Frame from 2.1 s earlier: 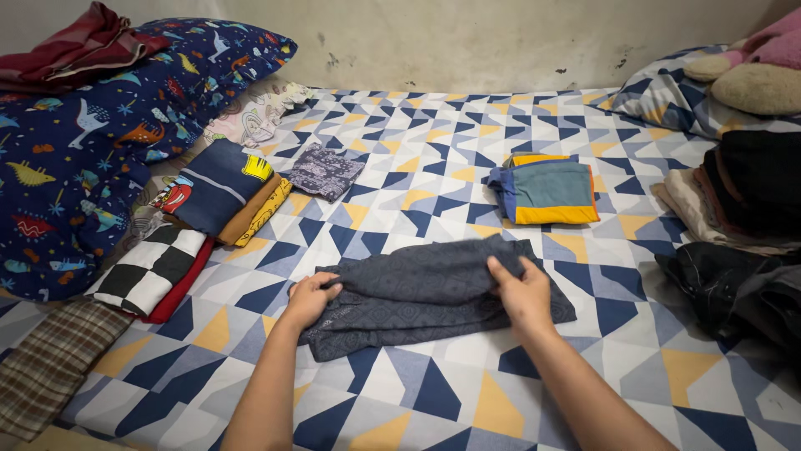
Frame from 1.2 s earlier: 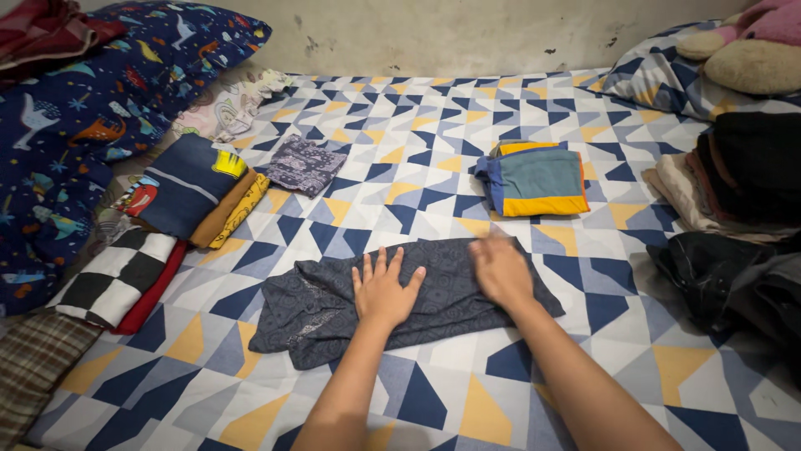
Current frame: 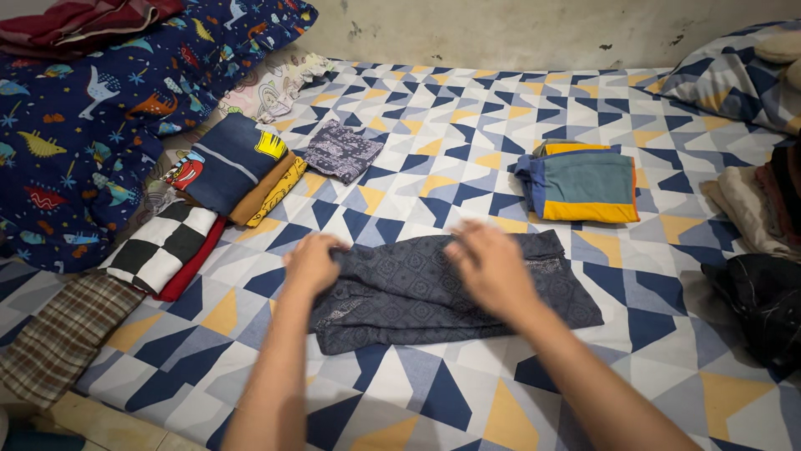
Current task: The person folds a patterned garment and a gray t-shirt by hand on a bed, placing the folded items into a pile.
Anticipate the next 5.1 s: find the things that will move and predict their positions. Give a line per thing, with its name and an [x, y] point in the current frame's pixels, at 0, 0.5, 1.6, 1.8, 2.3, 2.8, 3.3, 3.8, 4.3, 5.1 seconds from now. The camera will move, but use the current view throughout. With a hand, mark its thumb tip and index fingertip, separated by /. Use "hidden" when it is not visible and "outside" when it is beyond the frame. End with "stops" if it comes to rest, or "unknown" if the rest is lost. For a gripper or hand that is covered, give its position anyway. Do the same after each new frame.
dark gray patterned t-shirt: [438, 291] [434, 287] [433, 296] [450, 276] [489, 271] [497, 278] [503, 277] [505, 280] [496, 276] [493, 284]
left hand: [332, 267]/[346, 248] [328, 273]/[329, 266] [308, 276]/[264, 282] [325, 290]/[307, 305] [486, 315]/[477, 270] [442, 333]/[442, 274] [427, 252]/[433, 217] [457, 242]/[452, 229] [453, 220]/[453, 230] [472, 237]/[467, 236]
right hand: [450, 253]/[453, 231] [426, 295]/[430, 260] [432, 275]/[442, 235] [387, 317]/[403, 265] [514, 251]/[471, 257] [490, 273]/[492, 258] [469, 328]/[468, 305] [453, 322]/[469, 315] [473, 313]/[491, 308] [483, 295]/[497, 291]

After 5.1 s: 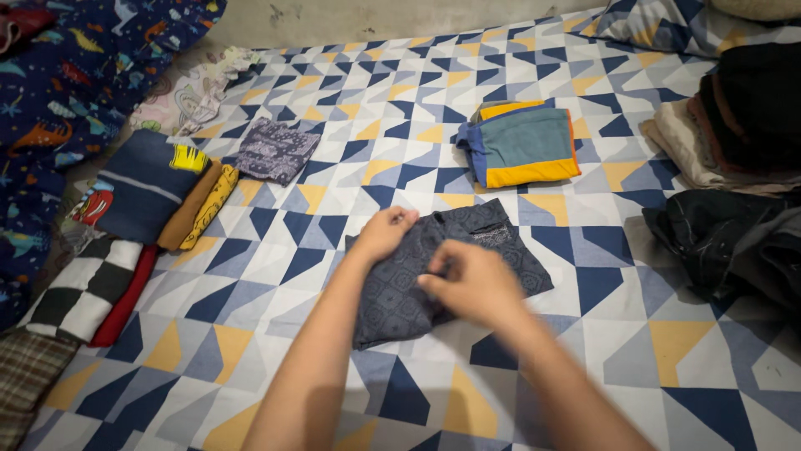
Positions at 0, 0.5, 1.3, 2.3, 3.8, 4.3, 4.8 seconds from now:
dark gray patterned t-shirt: [441, 266] [446, 263] [446, 258] [451, 259] [463, 256] [476, 263] [410, 257]
left hand: [419, 219]/[415, 219] [403, 208]/[405, 216] [378, 235]/[374, 222] [392, 318]/[367, 285] [490, 295]/[472, 236] [468, 264]/[464, 257] [410, 273]/[422, 258]
right hand: [423, 282]/[439, 275] [423, 290]/[433, 290] [372, 274]/[366, 243] [396, 251]/[399, 231] [469, 245]/[465, 222] [520, 268]/[510, 337] [444, 247]/[438, 241]

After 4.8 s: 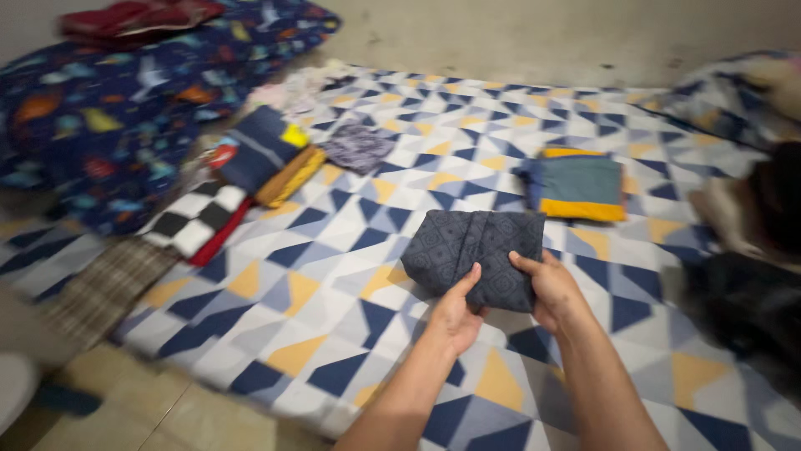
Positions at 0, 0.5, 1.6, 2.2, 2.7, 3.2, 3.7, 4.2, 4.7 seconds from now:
dark gray patterned t-shirt: [477, 257] [317, 273] [220, 311] [207, 298] [206, 310] stops
purple paisley button shirt: [357, 147] [357, 147] [357, 147] [357, 147] [357, 147] [357, 147] [355, 149] [365, 211] [530, 283]
left hand: [478, 268]/[486, 260] [228, 289]/[285, 278] [170, 349]/[186, 343] [215, 303]/[194, 287] [337, 279]/[325, 258] [353, 237]/[338, 216] [347, 235]/[332, 216] [342, 225]/[354, 224] [501, 347]/[510, 301]
right hand: [512, 252]/[504, 248] [348, 247]/[343, 238] [257, 274]/[265, 277] [221, 310]/[202, 285] [339, 243]/[351, 219] [345, 211]/[356, 186] [356, 191]/[363, 175] [368, 271]/[371, 247] [541, 262]/[512, 252]

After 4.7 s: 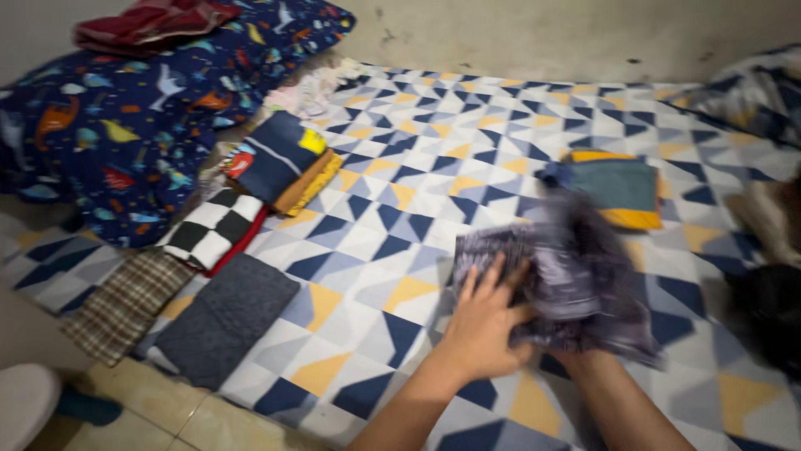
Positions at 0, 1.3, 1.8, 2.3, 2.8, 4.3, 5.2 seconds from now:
purple paisley button shirt: [557, 282] [536, 288] [550, 299] [543, 294] [539, 296] [508, 307] [518, 301]
left hand: [532, 349]/[540, 302] [374, 286]/[370, 276] [486, 315]/[463, 281] [457, 295]/[446, 289] [467, 315]/[457, 253] [463, 301]/[471, 294] [554, 288]/[554, 281]
right hand: [572, 262]/[539, 252] [700, 273]/[679, 264] [596, 343]/[591, 301] [588, 313]/[594, 309] [595, 213]/[597, 222] [581, 281]/[599, 276] [669, 281]/[671, 274]

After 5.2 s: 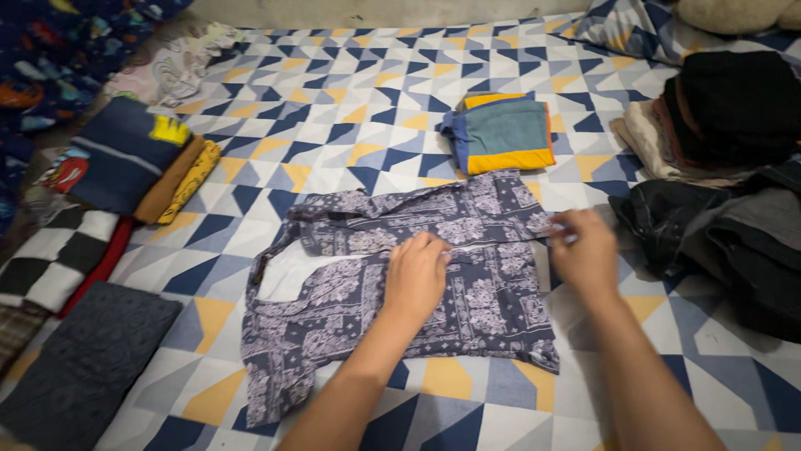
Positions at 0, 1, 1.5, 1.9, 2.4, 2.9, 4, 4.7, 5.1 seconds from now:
purple paisley button shirt: [407, 282] [403, 284] [392, 281] [389, 280] [382, 278] [388, 280] [390, 273] stops
left hand: [448, 258]/[448, 251] [444, 254]/[450, 243] [449, 240]/[445, 241] [439, 249]/[442, 240] [435, 242]/[438, 233] [439, 239]/[437, 237] [447, 245]/[442, 235] stops
right hand: [553, 229]/[554, 222] [496, 248]/[499, 240] [453, 256]/[464, 252] [451, 265]/[457, 257] [449, 260]/[459, 257] [454, 253]/[458, 249] [452, 247]/[460, 244] [452, 244]/[450, 235] [456, 239]/[457, 237]

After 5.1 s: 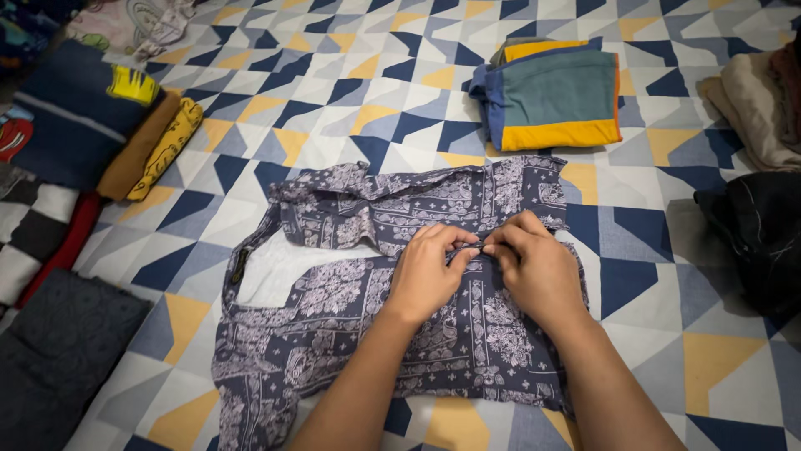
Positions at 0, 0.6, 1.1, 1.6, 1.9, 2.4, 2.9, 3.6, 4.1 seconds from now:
purple paisley button shirt: [400, 286] [405, 280] [403, 280] [409, 282] [425, 286] [416, 292] [411, 288] stops
left hand: [474, 253]/[472, 241] [468, 245]/[467, 237] [470, 247]/[475, 234] [362, 255]/[359, 227] [327, 249]/[326, 238] [330, 261]/[322, 246] [345, 285]/[325, 271] [423, 260]/[425, 252] [415, 231]/[415, 225]
right hand: [488, 247]/[490, 243] [484, 248]/[489, 242] [483, 253]/[487, 242] [527, 252]/[510, 215] [569, 244]/[554, 223] [565, 253]/[550, 228] [535, 263]/[530, 244] [436, 280]/[439, 271] [419, 272]/[430, 261]

